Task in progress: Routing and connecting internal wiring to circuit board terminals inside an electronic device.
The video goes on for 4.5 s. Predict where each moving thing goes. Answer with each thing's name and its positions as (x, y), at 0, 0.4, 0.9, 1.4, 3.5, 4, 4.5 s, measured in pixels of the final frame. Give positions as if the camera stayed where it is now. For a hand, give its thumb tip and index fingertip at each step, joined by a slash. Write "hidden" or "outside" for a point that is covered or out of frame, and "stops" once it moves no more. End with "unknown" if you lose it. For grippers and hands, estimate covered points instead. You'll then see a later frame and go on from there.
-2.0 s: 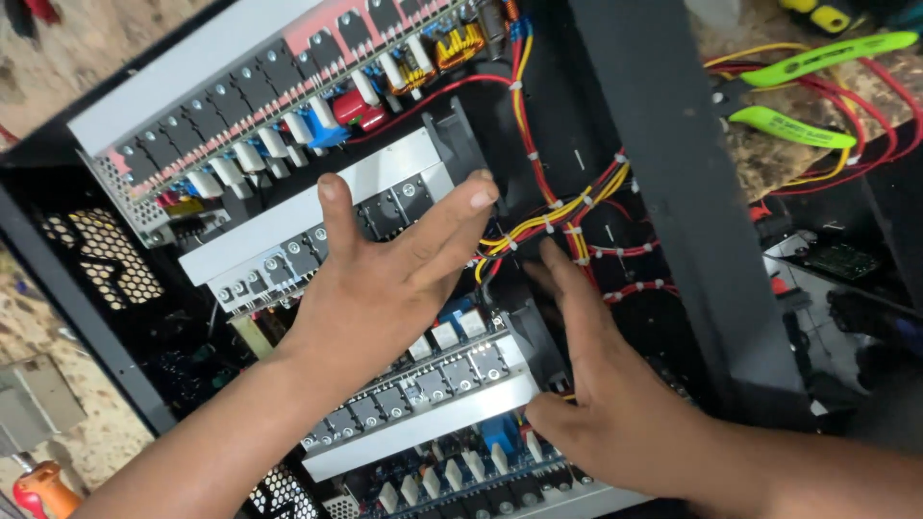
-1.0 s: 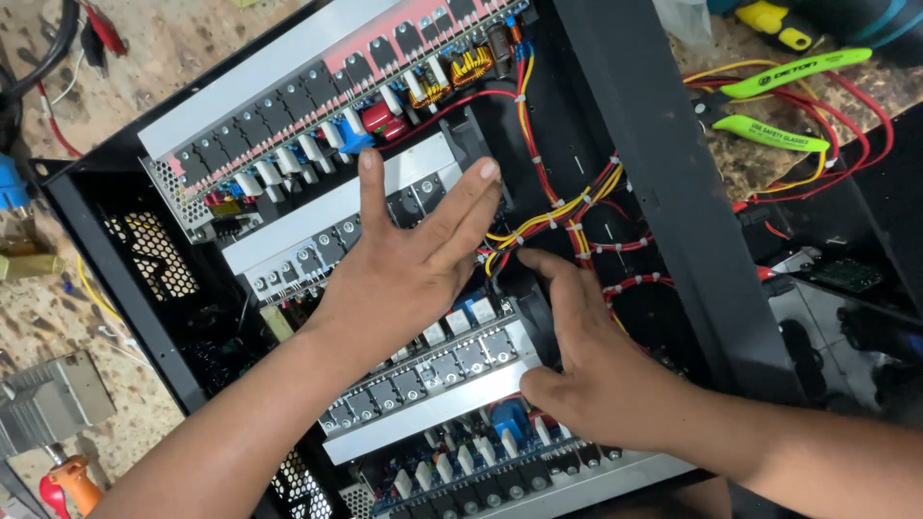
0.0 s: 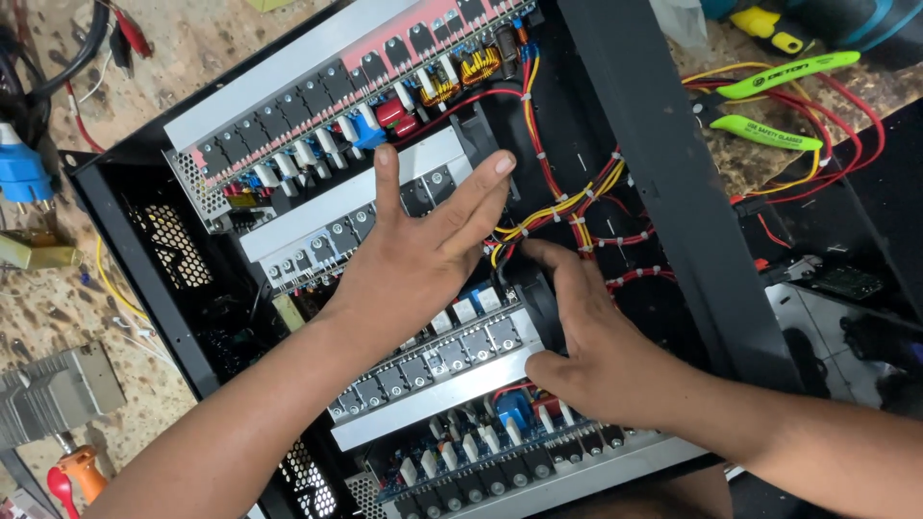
yellow and black wires: (499, 248) (500, 248) (499, 248) (501, 247) (474, 250) (470, 259) (481, 257)
left hand: (452, 226)/(482, 195) (429, 221)/(465, 213) (476, 233)/(489, 185) (478, 234)/(472, 213) (431, 214)/(471, 200) (410, 200)/(453, 191) (426, 241)/(446, 248)

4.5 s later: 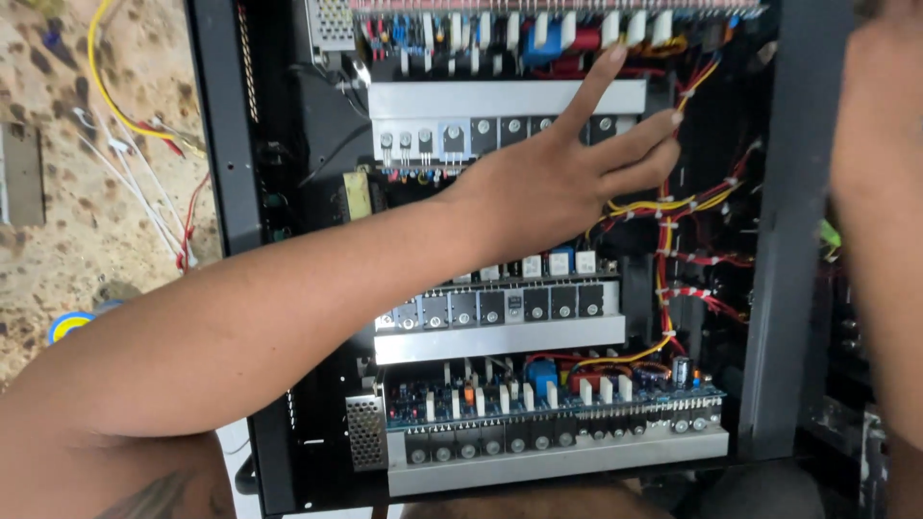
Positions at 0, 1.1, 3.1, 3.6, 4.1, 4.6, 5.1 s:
white zip tie: hidden hidden hidden hidden (752, 437) (671, 290) (669, 246)
yellow and black wires: (603, 216) (618, 218) (613, 216) (611, 218) (611, 221) (622, 222) (629, 221)
left hand: (556, 180)/(564, 196) (556, 181)/(558, 195) (589, 169)/(612, 173) (576, 171)/(585, 191) (580, 172)/(581, 198) (595, 179)/(598, 198) (608, 181)/(633, 183)
right hand: (883, 26)/(870, 13) (871, 43)/(884, 51) unknown

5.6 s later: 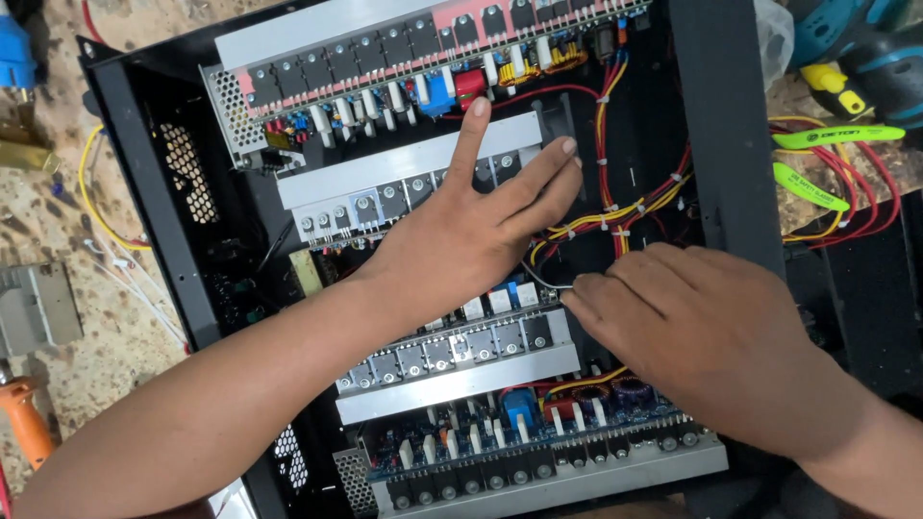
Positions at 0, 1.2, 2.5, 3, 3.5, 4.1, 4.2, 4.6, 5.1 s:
white zip tie: (545, 281) (539, 273) (542, 251) (550, 246) (541, 248) (534, 250) stops
left hand: (508, 206)/(528, 206) (498, 245)/(525, 219) (528, 245)/(520, 249) (540, 255)/(538, 259) (528, 247)/(561, 192) (534, 245)/(560, 185) (536, 245)/(558, 186) (533, 247)/(562, 189) (531, 243)/(562, 193)
right hand: (581, 323)/(586, 298) (567, 278)/(612, 286) (561, 251)/(540, 237) (565, 247)/(557, 231) (561, 261)/(545, 212) (555, 271)/(540, 220) (556, 269)/(542, 223) (549, 279)/(528, 232) (543, 278)/(527, 235)

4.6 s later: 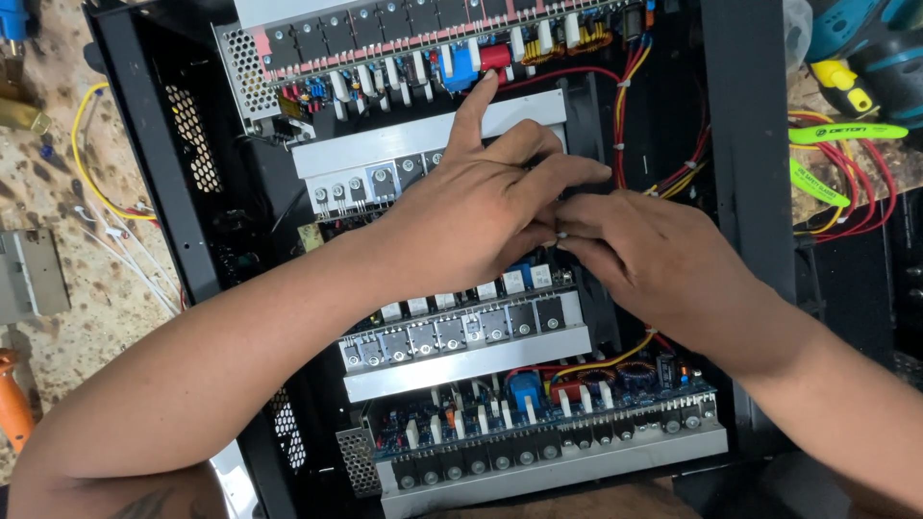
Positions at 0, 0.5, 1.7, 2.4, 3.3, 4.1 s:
white zip tie: (561, 234) (558, 233) (560, 229) (558, 233) (559, 227) (548, 258)
yellow and black wires: hidden hidden (551, 235) (549, 233) hidden (568, 227)
left hand: (559, 228)/(598, 169) (558, 224)/(597, 172) (551, 210)/(602, 129) (549, 219)/(598, 150) (565, 245)/(585, 200) (546, 227)/(507, 243)
right hand: (573, 261)/(555, 213) (568, 259)/(555, 216) (568, 243)/(569, 228) (570, 248)/(572, 233) (571, 239)/(582, 238) (704, 210)/(690, 207)

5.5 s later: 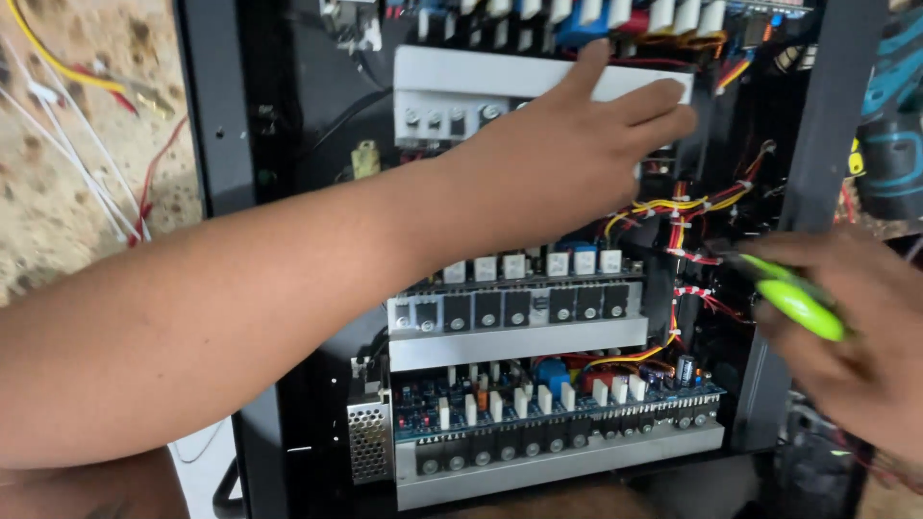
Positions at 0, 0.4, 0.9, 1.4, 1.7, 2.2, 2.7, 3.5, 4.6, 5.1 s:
green-handled wire cutters: (786, 288) (681, 242) (662, 226) (691, 229) (690, 227) (668, 223) (672, 216) (682, 220) (883, 221) (857, 197)
white zip tie: hidden (662, 213) (671, 204) (680, 204) (678, 205) (682, 203) (691, 196) (701, 194) hidden hidden
left hand: (582, 181)/(583, 194) (629, 167)/(634, 169) (651, 135)/(632, 144) (647, 139)/(637, 150) (644, 137)/(641, 150) (652, 139)/(651, 149) (646, 138)/(651, 145) (663, 147)/(665, 147) (630, 141)/(646, 156) (587, 159)/(596, 173)
right hand: (788, 298)/(820, 235) (730, 258)/(676, 200) (752, 209)/(718, 218) (762, 239)/(705, 190) (761, 234)/(702, 187) (742, 222)/(722, 225) (729, 238)/(762, 248) (750, 235)/(721, 224) (854, 263)/(858, 257) (842, 204)/(884, 165)

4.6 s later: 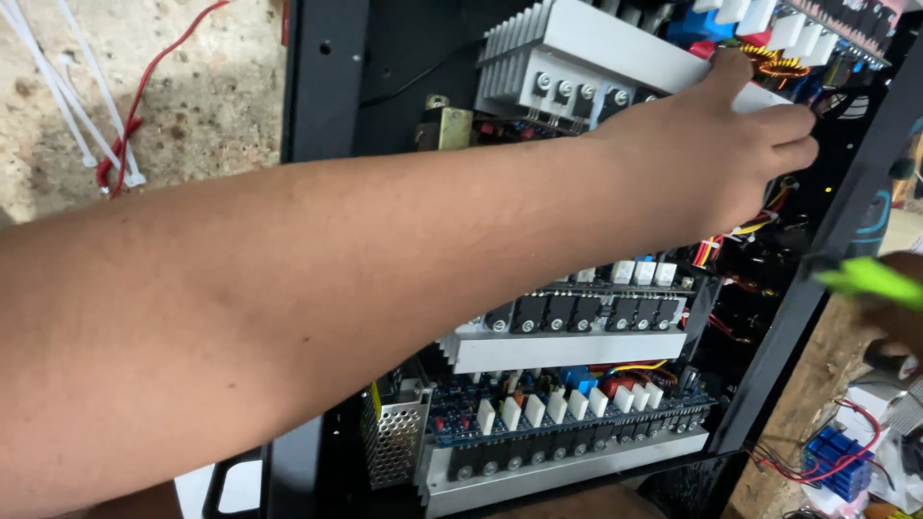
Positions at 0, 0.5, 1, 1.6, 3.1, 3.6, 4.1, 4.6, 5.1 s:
green-handled wire cutters: (868, 280) (837, 251) hidden hidden hidden (834, 232) stops
yellow and black wires: hidden (665, 244) (660, 248) hidden (677, 235) (692, 231) (698, 235) (709, 240) (718, 242)
left hand: (696, 169)/(707, 187) (660, 181)/(665, 198) (677, 185)/(686, 192) (657, 208)/(678, 194) (667, 172)/(658, 188) (656, 196)/(674, 184) (700, 186)/(679, 209) (724, 199)/(692, 214) (717, 218)/(698, 219)
right hand: (831, 310)/(833, 305) (816, 252)/(857, 225) (700, 258)/(689, 238) (753, 235)/(725, 248) unknown

